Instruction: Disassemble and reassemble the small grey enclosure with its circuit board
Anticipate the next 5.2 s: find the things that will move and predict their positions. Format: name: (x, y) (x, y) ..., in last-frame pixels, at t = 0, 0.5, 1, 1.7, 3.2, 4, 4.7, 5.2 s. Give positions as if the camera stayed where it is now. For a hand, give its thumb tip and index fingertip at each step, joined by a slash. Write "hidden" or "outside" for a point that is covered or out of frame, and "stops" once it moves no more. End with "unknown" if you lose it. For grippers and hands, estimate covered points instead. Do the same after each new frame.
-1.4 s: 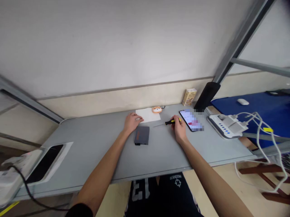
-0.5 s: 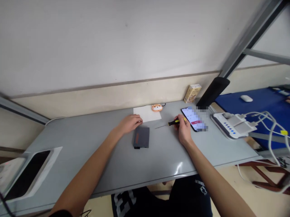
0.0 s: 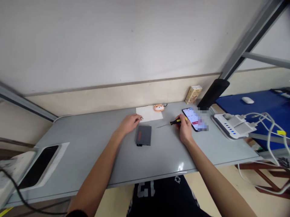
black and yellow screwdriver: (176, 122) (181, 127) (163, 124) (164, 122) (159, 121) (149, 118) stops
grey enclosure lid with red lettering: (144, 135) (149, 137) (150, 131) (158, 128) (170, 124) stops
grey enclosure base tray: (143, 145) (149, 143) (150, 137) (147, 134) stops
left hand: (141, 119)/(143, 120) (151, 134)/(149, 124) (149, 139)/(148, 128) (151, 140)/(150, 122) (145, 142)/(143, 130) stops
right hand: (181, 114)/(177, 119) (184, 117)/(182, 124) (157, 119)/(163, 127) (163, 114)/(164, 123) (155, 118)/(156, 122) (148, 111)/(150, 116) stops

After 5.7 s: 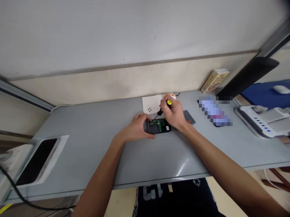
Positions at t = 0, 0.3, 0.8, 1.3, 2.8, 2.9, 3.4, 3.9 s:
black and yellow screwdriver: (162, 110) (156, 105) (160, 102) (160, 104) (165, 104) (163, 106) (166, 104) (164, 103)
right hand: (162, 100)/(164, 107) (159, 100)/(157, 96) (163, 91)/(162, 98) (161, 93)/(162, 98) (171, 89)/(165, 102) (171, 89)/(165, 102) (171, 89)/(166, 101) (176, 88)/(165, 101)

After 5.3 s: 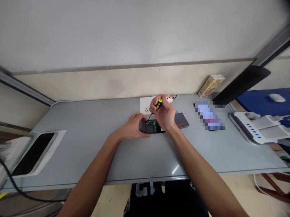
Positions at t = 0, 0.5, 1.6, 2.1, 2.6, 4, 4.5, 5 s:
left hand: (149, 137)/(146, 123) (149, 136)/(146, 123) (150, 137)/(147, 123) (150, 137)/(146, 123) (150, 137)/(146, 123) (149, 130)/(147, 123) (149, 127)/(146, 123) (147, 123)/(146, 123)

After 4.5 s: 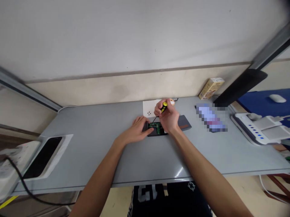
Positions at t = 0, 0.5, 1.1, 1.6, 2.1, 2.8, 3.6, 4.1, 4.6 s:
black and yellow screwdriver: (162, 110) (160, 110) (162, 110) (161, 111) (164, 110) (191, 111) (205, 109) (189, 114) (188, 115)
grey enclosure base tray: (155, 131) (155, 131) (154, 130) (155, 131) (155, 131) (154, 130) (161, 128) stops
green circuit board: (158, 128) (158, 128) (158, 127) (158, 128) (158, 128) (159, 127) (165, 126) (167, 150) (165, 144)
left hand: (153, 129)/(150, 125) (151, 125)/(150, 126) (150, 121)/(149, 125) (150, 121)/(149, 126) (151, 123)/(152, 123) (162, 113)/(163, 113) (168, 133)/(171, 117) (171, 156)/(173, 142) (165, 132)/(164, 126)
right hand: (173, 96)/(162, 108) (170, 97)/(161, 109) (171, 96)/(162, 109) (168, 97)/(162, 110) (170, 96)/(166, 109) (197, 103)/(186, 114) (219, 102)/(200, 109) (199, 100)/(191, 114) (191, 104)/(187, 117)

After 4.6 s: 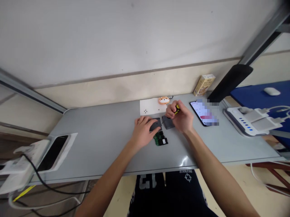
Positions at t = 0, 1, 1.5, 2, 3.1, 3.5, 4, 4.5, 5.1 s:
black and yellow screwdriver: (176, 111) (192, 105) (191, 108) (190, 112) (168, 118) (166, 119) (169, 116) (168, 117) (178, 120)
grey enclosure lid with red lettering: (169, 122) (169, 122) (169, 122) (169, 122) (165, 120) stops
grey enclosure base tray: (155, 124) (151, 125) (150, 126) (145, 121) (148, 123) stops
left hand: (159, 128)/(158, 122) (157, 107)/(157, 108) (142, 121)/(144, 123) (159, 138)/(160, 134) (140, 121)/(144, 121) (140, 121)/(143, 121) (139, 119)/(142, 119) (139, 120)/(143, 119) (136, 123)/(138, 125)
right hand: (177, 101)/(175, 113) (206, 93)/(200, 103) (194, 102)/(187, 110) (173, 114)/(172, 113) (165, 118)/(163, 117) (163, 118)/(162, 117) (165, 115)/(164, 114) (164, 116)/(162, 116) (170, 118)/(168, 119)

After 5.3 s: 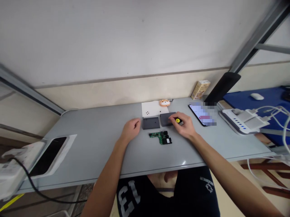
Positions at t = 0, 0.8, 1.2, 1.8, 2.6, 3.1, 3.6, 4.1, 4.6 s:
black and yellow screwdriver: (180, 122) (175, 138) (172, 142) (171, 141) (161, 122) (167, 117) (180, 105) (172, 106) (172, 106)
green circuit board: (162, 137) (161, 137) (161, 137) (160, 137) (153, 122) stops
left hand: (137, 123)/(138, 128) (140, 120)/(142, 115) (139, 120)/(142, 116) (140, 121)/(143, 118) (142, 121)/(145, 119) (150, 119)/(151, 109) (155, 128)/(156, 114) stops
right hand: (172, 118)/(170, 120) (168, 140)/(165, 136) (166, 149)/(162, 139) (165, 143)/(162, 138) (155, 127)/(154, 122) (161, 125)/(158, 112) (186, 95)/(179, 103) (173, 100)/(171, 106) (174, 99)/(172, 106)

